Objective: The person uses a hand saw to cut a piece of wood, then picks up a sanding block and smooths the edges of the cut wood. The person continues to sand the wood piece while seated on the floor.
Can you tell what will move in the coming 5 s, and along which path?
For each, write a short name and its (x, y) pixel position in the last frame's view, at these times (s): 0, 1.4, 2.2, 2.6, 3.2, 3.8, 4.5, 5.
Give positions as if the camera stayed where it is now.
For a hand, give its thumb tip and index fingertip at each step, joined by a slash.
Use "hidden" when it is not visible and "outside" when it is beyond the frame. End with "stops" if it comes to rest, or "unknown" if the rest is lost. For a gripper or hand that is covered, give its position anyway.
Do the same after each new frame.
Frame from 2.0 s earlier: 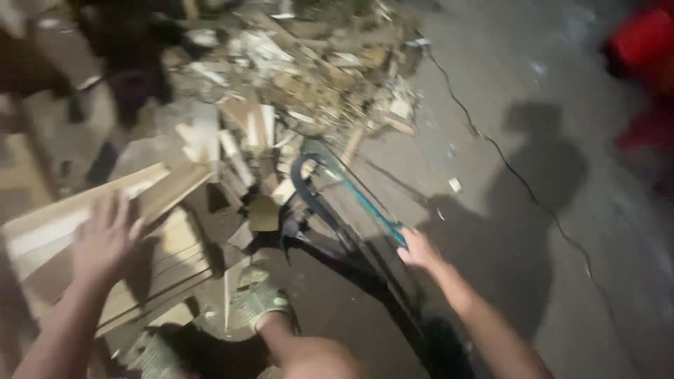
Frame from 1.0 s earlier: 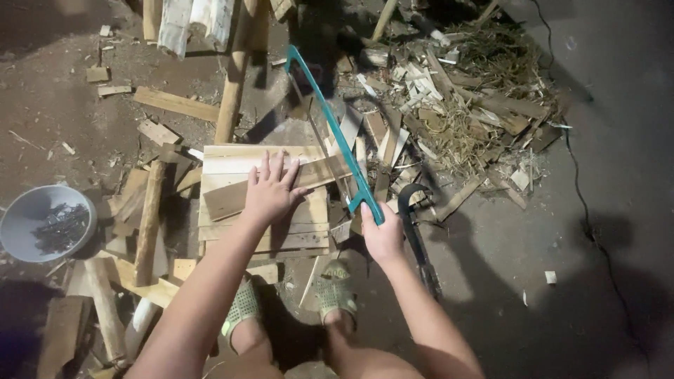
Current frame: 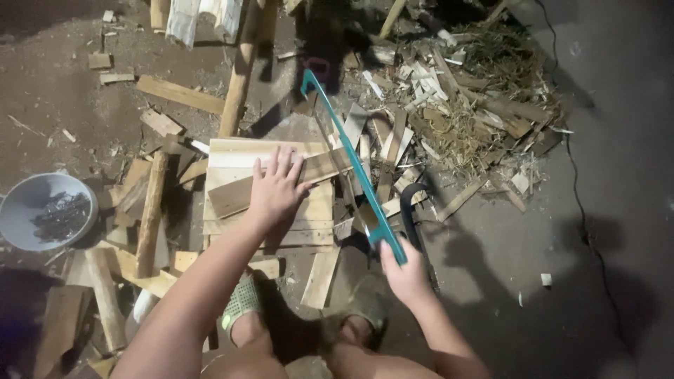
teal hacksaw: (353, 168) (369, 200) (365, 189) (349, 159) (369, 192) (307, 116) (349, 170) (347, 179)
thin brown wooden plank: (284, 182) (281, 181) (282, 183) (281, 180) (287, 184) (264, 176) stops
left hand: (313, 182)/(302, 159) (309, 181)/(296, 153) (307, 185)/(292, 156) (305, 181)/(294, 158) (312, 188)/(302, 162) (291, 172)/(278, 149) stops
right hand: (384, 244)/(384, 263) (410, 292)/(407, 294) (409, 275)/(404, 272) (385, 235)/(384, 253) (402, 270)/(399, 294) (347, 180)/(356, 197) (400, 253)/(399, 266) (392, 271)/(390, 277)

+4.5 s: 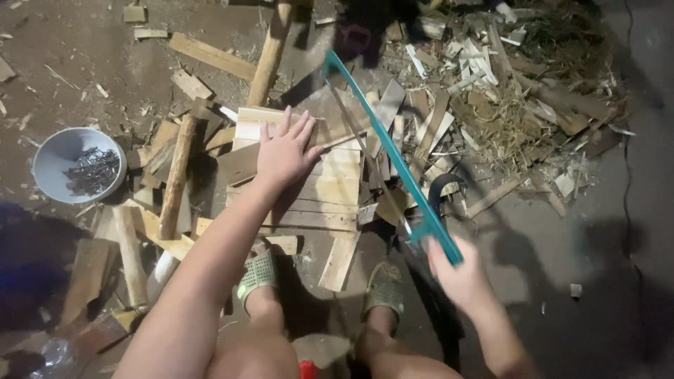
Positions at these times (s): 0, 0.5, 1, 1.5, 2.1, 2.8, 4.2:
teal hacksaw: (388, 153) (383, 162) (351, 101) (399, 183) (385, 151) (363, 121) (349, 104)
right hand: (432, 246)/(430, 260) (419, 262)/(416, 268) (379, 175)/(386, 195) (444, 277)/(440, 303) (419, 244)/(414, 267) (382, 206)/(380, 224) (379, 184)/(381, 197)

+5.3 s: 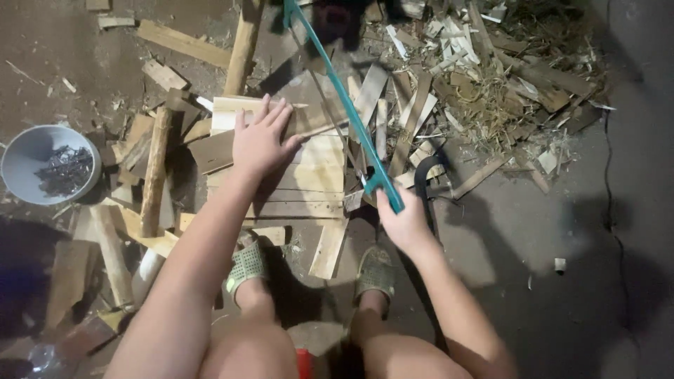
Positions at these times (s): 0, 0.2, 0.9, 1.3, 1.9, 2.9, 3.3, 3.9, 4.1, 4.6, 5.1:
teal hacksaw: (342, 103) (356, 118) (339, 89) (352, 108) (341, 98) (344, 102) (335, 99) (346, 104) (335, 85) (374, 151) (338, 77)
right hand: (377, 191)/(378, 210) (387, 213)/(386, 231) (370, 172)/(369, 184) (386, 209)/(384, 225) (381, 180)/(382, 200) (378, 185)/(386, 209) (370, 183)/(377, 201) (388, 189)/(395, 209) (377, 161)/(382, 180) (424, 248)/(422, 263) (368, 148)/(370, 166)

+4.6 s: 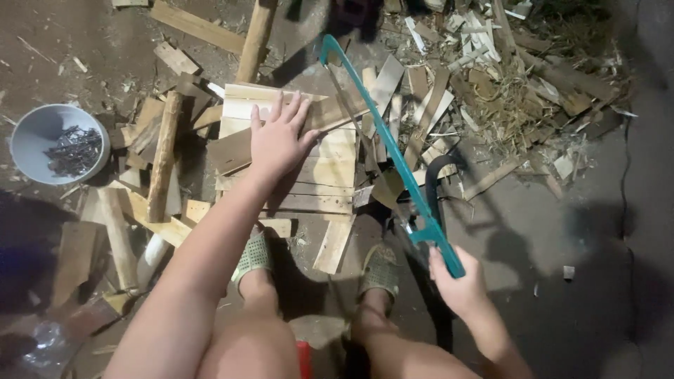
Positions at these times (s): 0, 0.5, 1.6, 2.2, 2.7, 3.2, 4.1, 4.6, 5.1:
teal hacksaw: (388, 149) (355, 73) (373, 109) (359, 75) (352, 92) (370, 112) (361, 125) (380, 131) (369, 122)
right hand: (433, 251)/(431, 266) (383, 147)/(383, 165) (423, 194)/(422, 211) (391, 140)/(387, 157) (380, 166)/(384, 182) (402, 216)/(401, 237) (395, 226)/(392, 223) (429, 225)/(423, 224) (407, 214)/(410, 234)

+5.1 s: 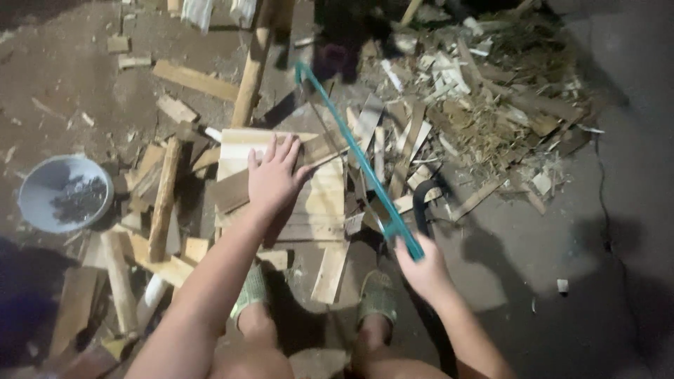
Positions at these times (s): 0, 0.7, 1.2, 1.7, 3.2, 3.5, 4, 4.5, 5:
teal hacksaw: (358, 160) (336, 122) (383, 182) (352, 148) (336, 119) (370, 170) (341, 123) (387, 193) (334, 112)
right hand: (400, 241)/(405, 259) (373, 196)/(376, 210) (435, 270)/(430, 277) (395, 231)/(393, 235) (375, 190)/(373, 203) (417, 260)/(414, 277) (379, 202)/(378, 210) (433, 286)/(432, 295) (364, 186)/(368, 200)

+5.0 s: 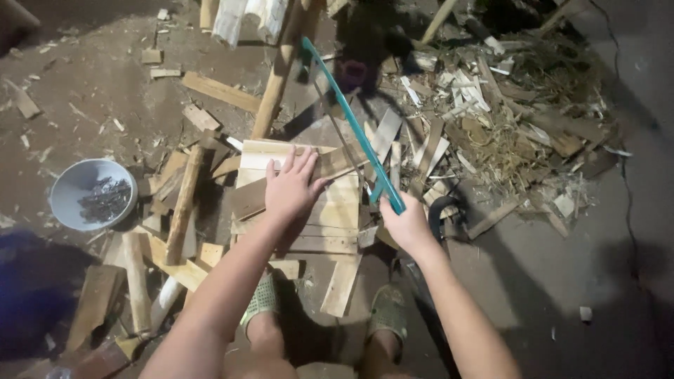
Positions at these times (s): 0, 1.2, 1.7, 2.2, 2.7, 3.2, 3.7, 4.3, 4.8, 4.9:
teal hacksaw: (352, 126) (392, 193) (351, 124) (390, 196) (368, 157) (391, 185) (385, 163) (381, 167) (360, 134) (348, 122)
thin brown wooden plank: (300, 181) (295, 175) stops
left hand: (329, 179)/(317, 155) (326, 177)/(313, 148) (325, 177)/(312, 150) (324, 179)/(313, 150) (323, 175)/(313, 151) (316, 178)/(308, 150) stops
right hand: (380, 201)/(384, 215) (434, 291)/(432, 296) (382, 203)/(380, 207) (430, 295)/(428, 305) (405, 239)/(409, 257) (442, 274)/(441, 283) (442, 229)/(442, 251) (436, 238)/(443, 261) (401, 202)/(404, 220) (381, 186)/(384, 201)

